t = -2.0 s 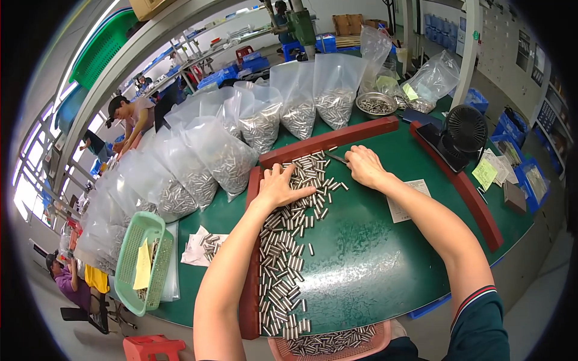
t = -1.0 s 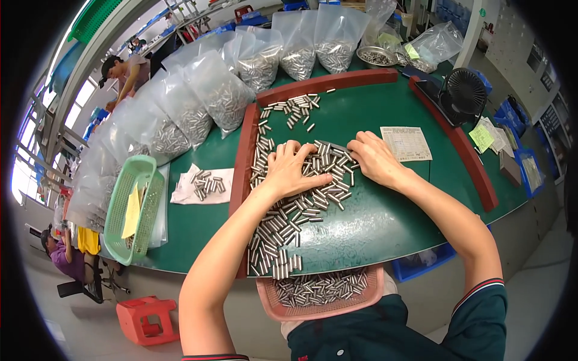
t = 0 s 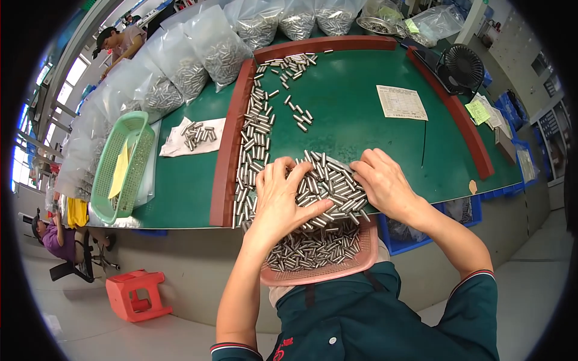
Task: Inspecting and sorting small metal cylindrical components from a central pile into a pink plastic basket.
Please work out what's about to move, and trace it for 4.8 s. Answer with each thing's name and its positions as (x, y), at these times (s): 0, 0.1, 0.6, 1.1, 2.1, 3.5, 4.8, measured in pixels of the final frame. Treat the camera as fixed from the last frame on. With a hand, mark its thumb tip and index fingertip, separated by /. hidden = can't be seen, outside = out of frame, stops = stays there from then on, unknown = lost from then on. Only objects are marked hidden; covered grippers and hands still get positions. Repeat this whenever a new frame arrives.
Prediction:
flat metal scraper tool: (340, 165) (339, 171) (337, 199) (386, 179) (355, 61) (333, 57) (302, 101)
pile of small metal cylinders: (327, 190) (326, 193) (315, 210) (257, 133) (257, 133) (257, 133) (278, 119)
left hand: (324, 206)/(306, 168) (323, 214)/(305, 177) (300, 253)/(290, 229) (266, 240)/(252, 215) (216, 212)/(191, 194) (226, 213)/(209, 195) (228, 209)/(213, 189)
right hand: (356, 177)/(355, 173) (357, 183)/(354, 179) (364, 214)/(352, 199) (401, 201)/(399, 189) (364, 67)/(364, 66) (345, 58)/(343, 57) (317, 104)/(313, 101)

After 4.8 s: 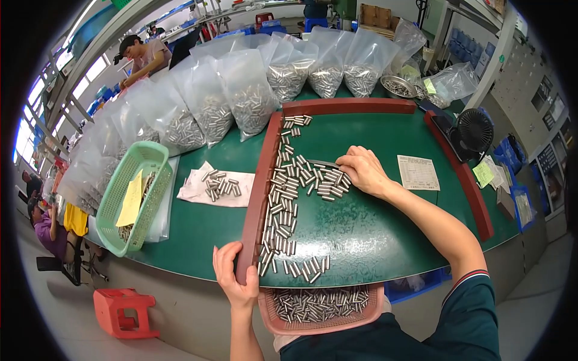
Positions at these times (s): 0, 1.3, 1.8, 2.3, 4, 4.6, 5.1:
flat metal scraper tool: (326, 164) (335, 280) (363, 211) (334, 165) (296, 111) (301, 115) (298, 128)
pile of small metal cylinders: (303, 180) (282, 194) stops
right hand: (341, 169)/(337, 165) (363, 277)/(350, 272) (380, 221)/(378, 215) (356, 176)/(352, 170) (310, 111)/(307, 109) (316, 115)/(312, 115) (311, 129)/(308, 128)

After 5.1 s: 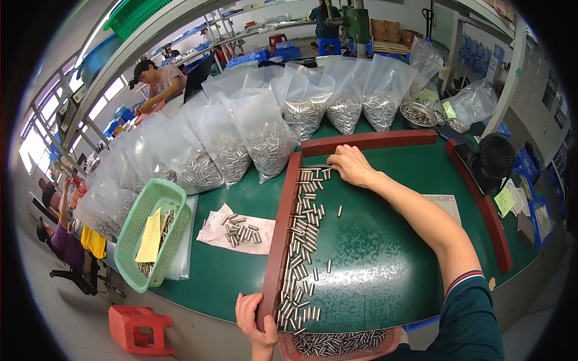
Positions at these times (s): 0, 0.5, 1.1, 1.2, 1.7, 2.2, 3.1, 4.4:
flat metal scraper tool: (318, 166) (319, 186) (325, 193) (323, 193) (325, 197) (322, 209) (322, 245) (315, 197)
pile of small metal cylinders: (303, 235) (307, 233) (310, 236) (310, 236) (310, 245) (312, 256) (314, 289) (349, 319)
left hand: (270, 315)/(258, 296) (268, 312)/(258, 293) (266, 313)/(253, 293) (265, 315)/(252, 295) (248, 322)/(243, 298) (256, 346)/(239, 326) (278, 340)/(269, 326) (274, 333)/(273, 318)
right hand: (331, 167)/(328, 165) (333, 189)/(329, 186) (339, 196)/(334, 193) (338, 197)/(334, 193) (339, 199)/(334, 196) (339, 211)/(333, 209) (343, 246)/(334, 241) (331, 201)/(328, 198)

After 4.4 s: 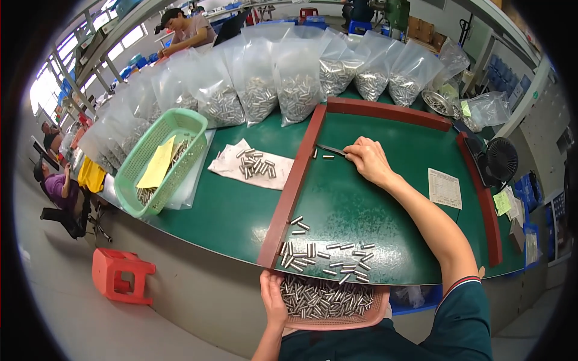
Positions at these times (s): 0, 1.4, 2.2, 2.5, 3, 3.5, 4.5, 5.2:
flat metal scraper tool: (333, 151) (347, 143) (354, 117) (362, 119) (407, 125) (426, 136) (351, 124) (339, 152)
left hand: (269, 281)/(269, 266) (300, 293)/(299, 287) (289, 286)/(285, 280) (287, 284)/(285, 282) (283, 287)/(280, 285) (285, 286)/(276, 282) (280, 287)/(274, 283) (282, 284)/(281, 280)
right hand: (348, 157)/(345, 155) (361, 154)/(358, 149) (367, 122)/(364, 118) (375, 125)/(370, 122) (417, 133)/(415, 128) (433, 144)/(432, 141) (361, 128)/(359, 126) (353, 154)/(349, 151)

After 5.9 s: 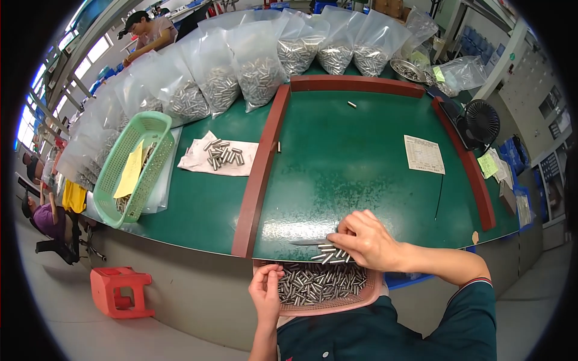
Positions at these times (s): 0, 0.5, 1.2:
flat metal scraper tool: (312, 242) (362, 121) (309, 129)
right hand: (341, 245)/(330, 239) (376, 136)/(374, 131) (324, 134)/(321, 131)

